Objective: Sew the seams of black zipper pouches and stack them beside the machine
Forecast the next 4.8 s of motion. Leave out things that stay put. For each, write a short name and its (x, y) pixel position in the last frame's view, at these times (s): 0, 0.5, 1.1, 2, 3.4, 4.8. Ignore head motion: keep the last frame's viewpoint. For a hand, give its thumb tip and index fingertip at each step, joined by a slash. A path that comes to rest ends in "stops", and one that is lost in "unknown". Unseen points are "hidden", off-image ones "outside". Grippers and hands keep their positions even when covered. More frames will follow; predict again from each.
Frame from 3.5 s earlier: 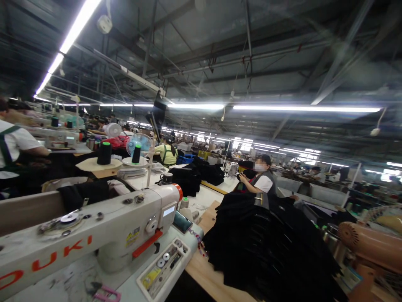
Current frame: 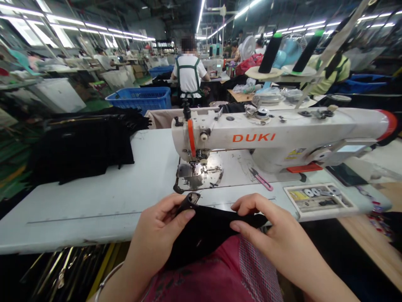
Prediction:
black zipper pouch: (200, 235) (198, 234) (197, 237) (195, 240) (160, 191) (165, 189)
left hand: (194, 210)/(192, 205) (196, 208)/(196, 206) (191, 213)/(191, 210) (195, 213)/(195, 207) (187, 162)/(186, 158) (187, 179)/(194, 175)
right hand: (237, 221)/(243, 219) (217, 220)/(213, 208) (219, 221)/(225, 217) (205, 213)/(203, 214) (193, 180)/(185, 179) (197, 184)/(189, 183)

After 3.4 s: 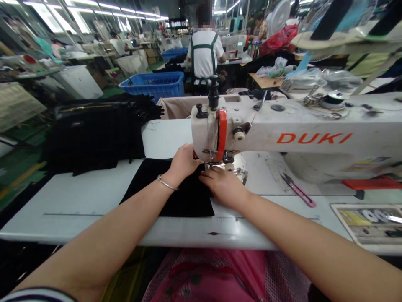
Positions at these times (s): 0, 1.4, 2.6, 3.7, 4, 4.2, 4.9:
black zipper pouch: (173, 191) (178, 192) (178, 187) stops
left hand: (202, 159)/(202, 155) (203, 180)/(211, 176) (203, 229)/(212, 201) (188, 201)/(199, 193) (191, 205)/(205, 197) (201, 216)/(213, 206) (206, 228)/(219, 223)
right hand: (210, 182)/(201, 180) (216, 189)/(205, 186) (243, 190)/(225, 182) (212, 230)/(210, 214) (219, 224)/(214, 226) (218, 227)/(214, 227) (221, 234)/(214, 233)

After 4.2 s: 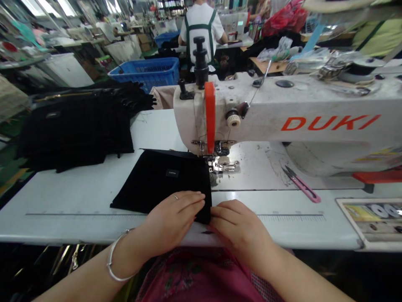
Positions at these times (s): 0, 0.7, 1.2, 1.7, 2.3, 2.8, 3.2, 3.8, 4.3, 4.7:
black zipper pouch: (168, 183) (169, 183) (169, 176) (170, 178) (170, 173) (169, 157) (169, 148) (169, 144) (162, 151) (178, 226)
left hand: (193, 215)/(207, 204) (199, 228)/(213, 222) (202, 215)/(213, 211) (200, 212)/(208, 213) (201, 210)/(209, 210) (199, 185)/(207, 188) (202, 170)/(207, 171) (201, 163)/(205, 164) (193, 165)/(205, 166) (196, 178)/(207, 178)
right hand: (212, 227)/(208, 226) (215, 234)/(208, 233) (213, 226)/(206, 223) (216, 226)/(209, 222) (216, 223)/(204, 213) (215, 199)/(206, 191) (214, 189)/(208, 177) (214, 186)/(207, 177) (214, 186)/(206, 178) (215, 191)/(202, 184)

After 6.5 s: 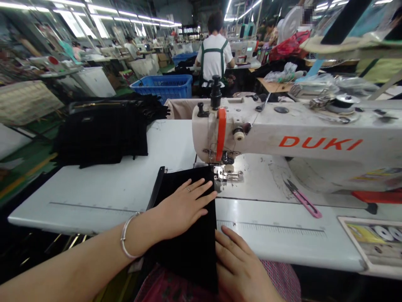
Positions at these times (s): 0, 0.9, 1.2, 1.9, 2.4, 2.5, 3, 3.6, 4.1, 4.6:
black zipper pouch: (183, 222) (183, 207) (183, 207) (183, 207) (183, 207) (183, 204) (185, 183) (186, 165) (188, 153) (187, 146)
left hand: (205, 211)/(218, 196) (198, 264)/(212, 260) (201, 270)/(211, 264) (199, 272)/(210, 271) (204, 270)/(208, 272) (204, 268)/(209, 268) (199, 233)/(208, 235) (202, 199)/(211, 201) (206, 176)/(211, 179) (207, 170)/(211, 172)
right hand: (216, 265)/(202, 262) (211, 264)/(207, 277) (208, 271)/(207, 282) (213, 270)/(211, 285) (220, 279)/(211, 269) (218, 269)/(209, 265) (218, 236)/(208, 231) (217, 207)/(208, 201) (218, 192)/(212, 185) (219, 188)/(211, 184)

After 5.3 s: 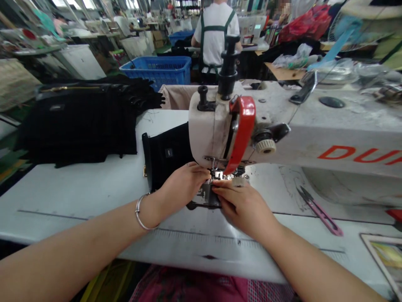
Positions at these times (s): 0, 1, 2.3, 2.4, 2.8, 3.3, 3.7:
black zipper pouch: (174, 159) (169, 218) (170, 217) (170, 216) (170, 206) (175, 179) (175, 167)
left hand: (206, 178)/(212, 181) (201, 191)/(213, 184) (200, 254)/(216, 232) (202, 256)/(218, 234) (203, 247)/(215, 231) (205, 214)/(215, 201) (209, 199)/(214, 188)
right hand: (222, 197)/(211, 192) (220, 205)/(210, 201) (234, 240)/(216, 240) (235, 241)/(218, 242) (228, 235)/(212, 228) (228, 208)/(212, 201) (228, 199)/(215, 187)

